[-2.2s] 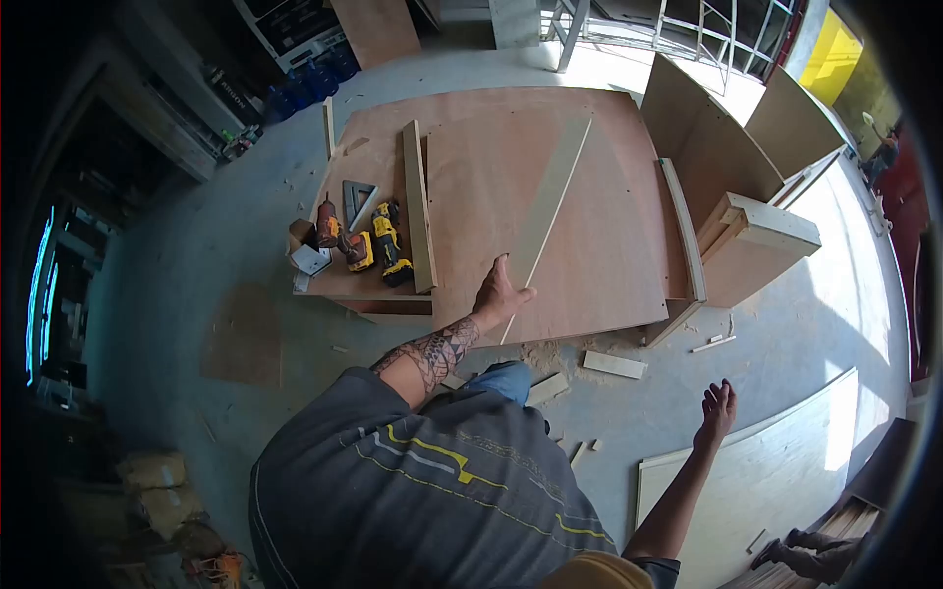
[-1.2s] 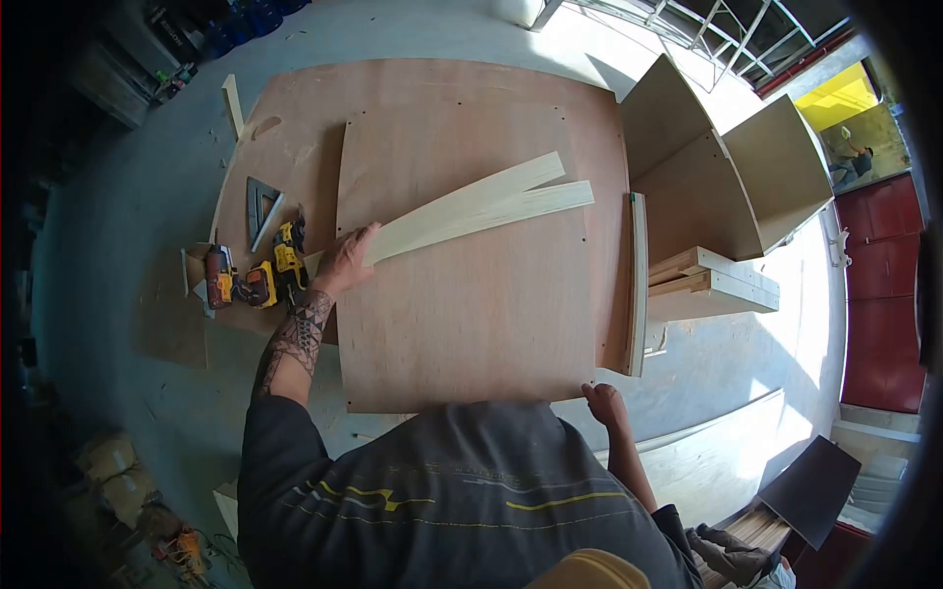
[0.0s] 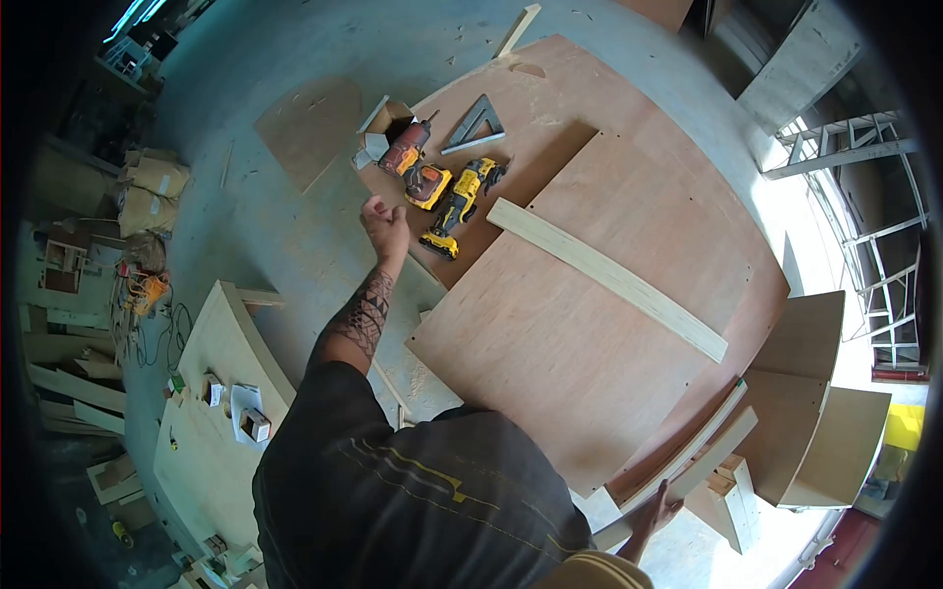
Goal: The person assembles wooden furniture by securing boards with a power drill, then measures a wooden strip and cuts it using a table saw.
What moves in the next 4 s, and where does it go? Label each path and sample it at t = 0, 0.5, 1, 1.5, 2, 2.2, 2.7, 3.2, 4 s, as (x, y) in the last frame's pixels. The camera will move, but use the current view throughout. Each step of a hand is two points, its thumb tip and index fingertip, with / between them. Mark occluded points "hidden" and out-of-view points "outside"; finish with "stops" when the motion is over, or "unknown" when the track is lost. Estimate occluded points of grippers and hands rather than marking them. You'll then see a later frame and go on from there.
pale plywood strip: (687, 482) (672, 485) (684, 457) (665, 499) (620, 511) (625, 508) (634, 505) stops
red cordless impact driver with yellow battery: (411, 159) (408, 154) (516, 253) (577, 327) (560, 323) (576, 342) (566, 337) stops
framed plywood panel: (678, 449) (678, 449) (678, 449) (640, 487) (605, 504) (613, 501) (622, 500) stops
left hand: (400, 207)/(376, 195) (407, 150)/(394, 140) (515, 267)/(516, 229) (587, 352)/(596, 314) (570, 363)/(579, 323) (616, 353)/(634, 315) (682, 457)/(691, 436) stops
right hand: (670, 483)/(684, 490) (647, 493)/(668, 507) (659, 467)/(680, 476) (630, 519)/(646, 524) (585, 537)/(606, 539) (590, 526)/(610, 533) (589, 526)/(611, 535) (599, 527)/(618, 532) (599, 521)/(620, 525)

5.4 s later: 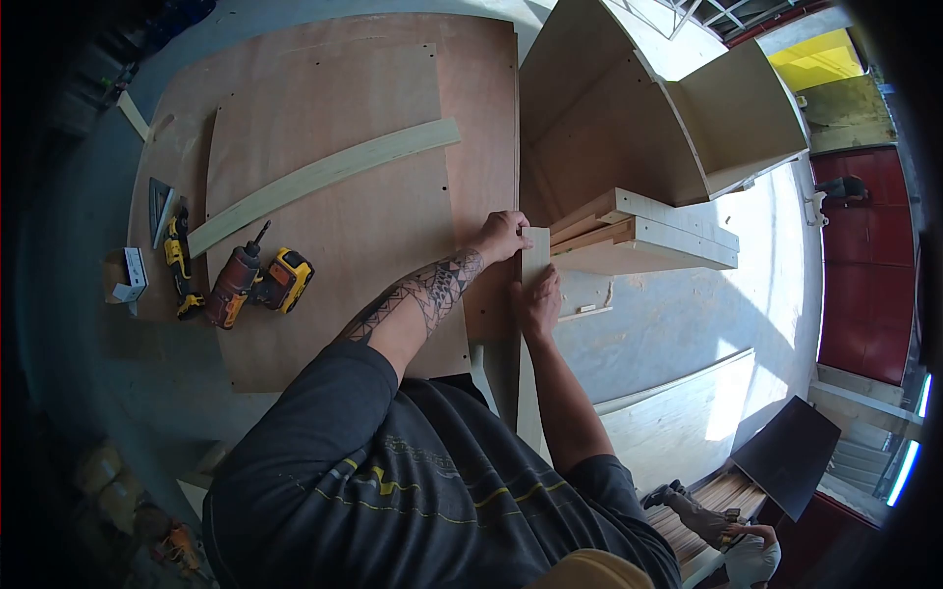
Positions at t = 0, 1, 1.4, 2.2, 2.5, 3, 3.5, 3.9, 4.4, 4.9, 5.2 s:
pale plywood strip: (533, 331) (530, 328) (530, 327) (537, 332) (543, 331) (545, 331) (548, 332) (546, 332) (541, 330) (557, 315) (566, 294)
left hand: (530, 245)/(524, 228) (535, 248)/(524, 231) (536, 246)/(526, 228) (543, 245)/(535, 227) (550, 244)/(543, 227) (547, 250)/(543, 230) (551, 252)/(546, 232) (548, 252)/(544, 233) (542, 249)/(537, 232) (439, 375)/(443, 370) (140, 292)/(144, 291)
right hand: (515, 284)/(550, 266) (515, 284)/(553, 268) (520, 282)/(555, 265) (529, 278)/(565, 268) (537, 278)/(570, 270) (537, 280)/(570, 268) (538, 280)/(575, 270) (536, 280)/(570, 270) (531, 278)/(565, 270) (544, 275)/(578, 265) (549, 277)/(584, 267)

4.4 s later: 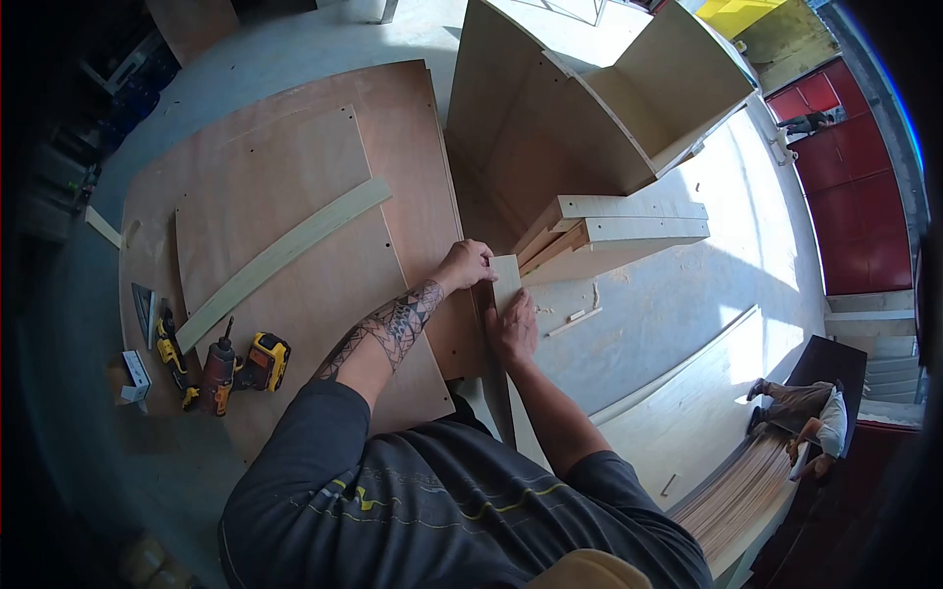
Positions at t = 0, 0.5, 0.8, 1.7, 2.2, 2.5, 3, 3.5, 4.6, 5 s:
pale plywood strip: (514, 356) (529, 337) (534, 314) (531, 350) (528, 355) (529, 357) (509, 362) (501, 360) (518, 330) (518, 327)
left hand: (496, 278)/(489, 261) (412, 424)/(419, 417) (144, 392)/(147, 390) (132, 368)/(136, 369) (113, 343)/(115, 349) (186, 306)/(186, 314) (214, 316)/(221, 294) (230, 307)/(234, 295) (353, 267)/(348, 247) (488, 263)/(493, 249)
right hand: (491, 309)/(525, 292) (506, 302)/(538, 283) (513, 302)/(545, 283) (509, 310)/(544, 290) (507, 310)/(542, 291) (509, 307)/(543, 286) (489, 306)/(523, 289) (485, 309)/(520, 289) (499, 309)/(525, 293) (500, 309)/(528, 295)

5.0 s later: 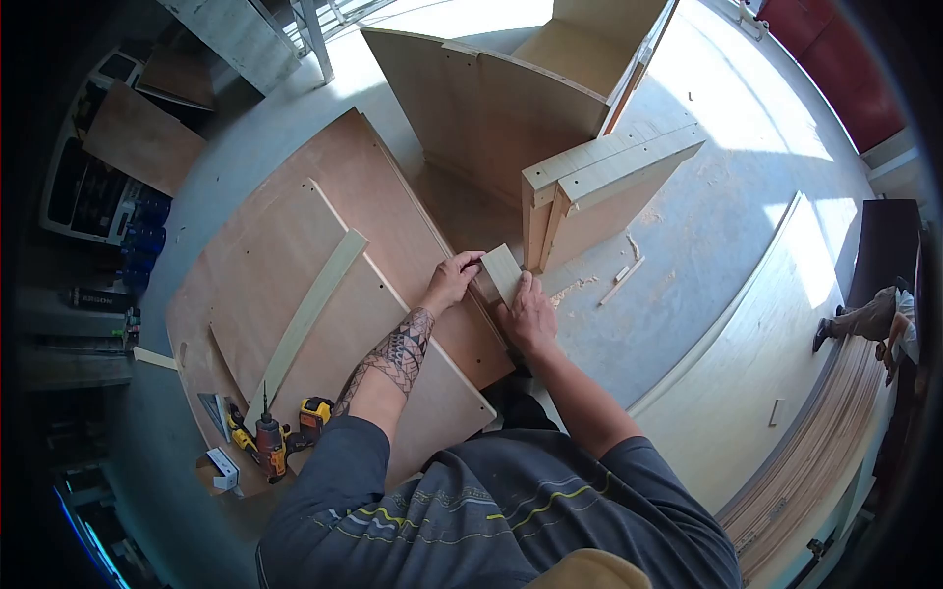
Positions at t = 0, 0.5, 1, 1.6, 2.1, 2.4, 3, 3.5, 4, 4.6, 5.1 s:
pale plywood strip: (528, 317) (535, 333) (537, 337) (540, 342) (542, 342) (542, 344) (543, 335) (541, 326) (534, 312) (543, 310) (546, 313)
red cordless impact driver with yellow battery: (283, 440) (283, 440) (283, 440) (283, 440) (283, 440) (283, 440) (285, 440) (329, 373) (436, 289) (453, 277) (453, 272)
left hand: (478, 265)/(479, 250) (479, 260)/(483, 254) (477, 263)/(481, 256) (477, 263)/(481, 257) (479, 263)/(483, 258) (447, 275)/(448, 266) (306, 438)/(288, 426) (352, 374)/(350, 366) (457, 296)/(447, 293) (470, 287)/(451, 291) (469, 285)/(446, 282)

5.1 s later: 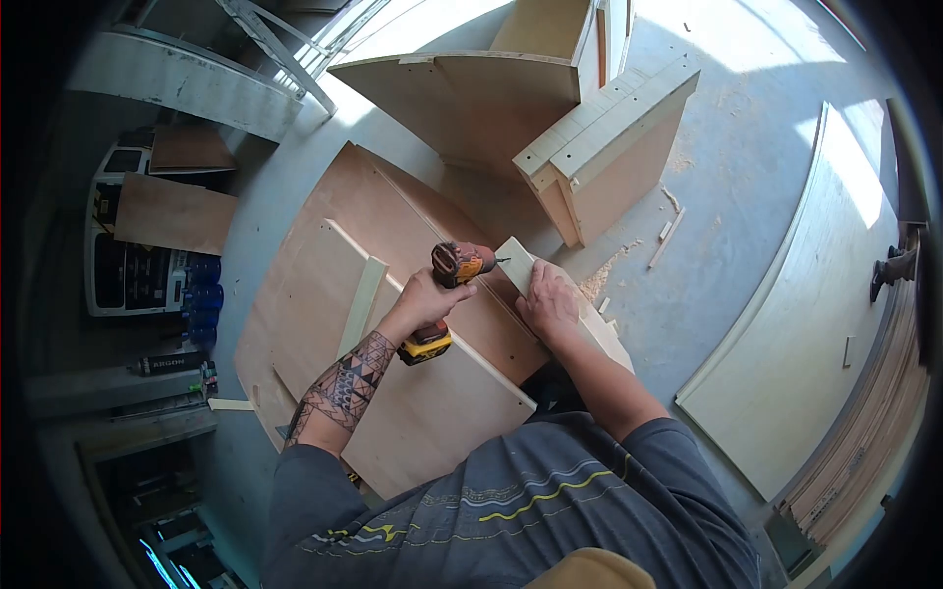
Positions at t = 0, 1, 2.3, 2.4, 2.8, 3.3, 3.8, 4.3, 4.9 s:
pale plywood strip: (566, 299) (567, 303) (564, 307) (564, 307) (563, 304) (562, 304) (580, 302) (588, 315) (597, 317)
red cordless impact driver with yellow battery: (451, 284) (453, 283) (466, 272) (467, 272) (470, 276) (442, 320) (366, 415) stops
left hand: (473, 291)/(455, 292) (472, 290)/(454, 295) (478, 285)/(466, 274) (479, 282)/(467, 277) (479, 285)/(467, 282) (461, 322)/(450, 328) (382, 417)/(380, 410) (294, 476)/(290, 475) (303, 482)/(303, 481)
right hand: (524, 299)/(540, 266) (525, 298)/(540, 268) (525, 298)/(539, 272) (525, 299)/(539, 272) (525, 300)/(539, 271) (525, 296)/(543, 259) (599, 390)/(618, 346) (610, 424)/(634, 392) (616, 430)/(636, 412)

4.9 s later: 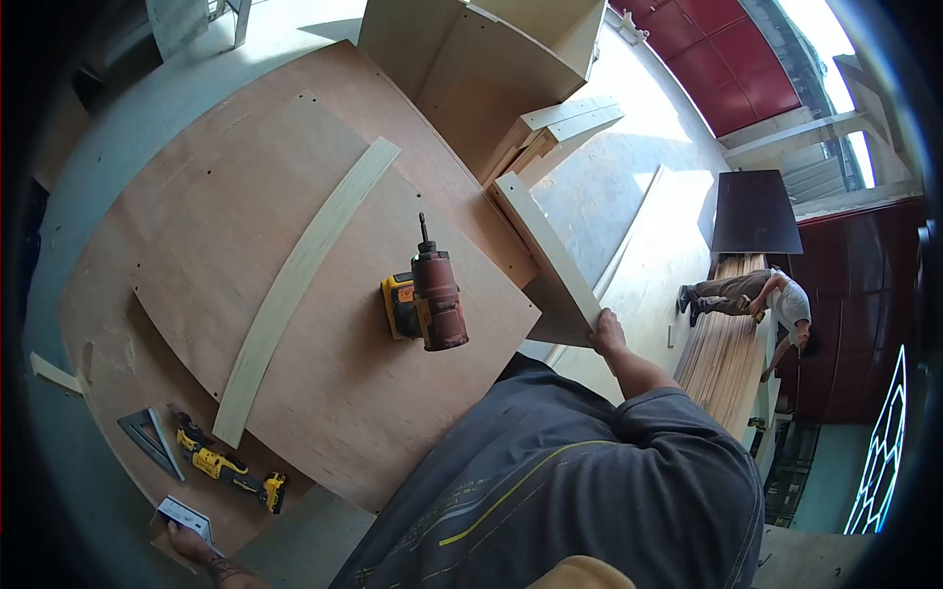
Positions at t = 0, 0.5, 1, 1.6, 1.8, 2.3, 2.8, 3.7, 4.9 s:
pale plywood strip: (554, 250) (556, 263) (559, 283) stops
red cordless impact driver with yellow battery: (430, 302) (430, 302) (430, 302) (407, 293) (517, 306) (612, 349) (614, 347) (624, 336) (633, 331)
left hand: (174, 518)/(171, 517) (157, 495)/(157, 491) (342, 427)/(335, 426) (433, 291)/(401, 258) (523, 310)/(515, 292) (612, 368)/(604, 343) (612, 367)/(608, 346) (624, 346)/(612, 337) (626, 344)/(609, 331)
right hand: (590, 335)/(603, 317) (587, 337)/(599, 319) (528, 333)/(522, 335) (549, 361)/(543, 359) (585, 351)/(578, 354) (625, 347)/(617, 342) (615, 346)/(612, 343) (601, 337)/(601, 336) (597, 352)/(610, 328)

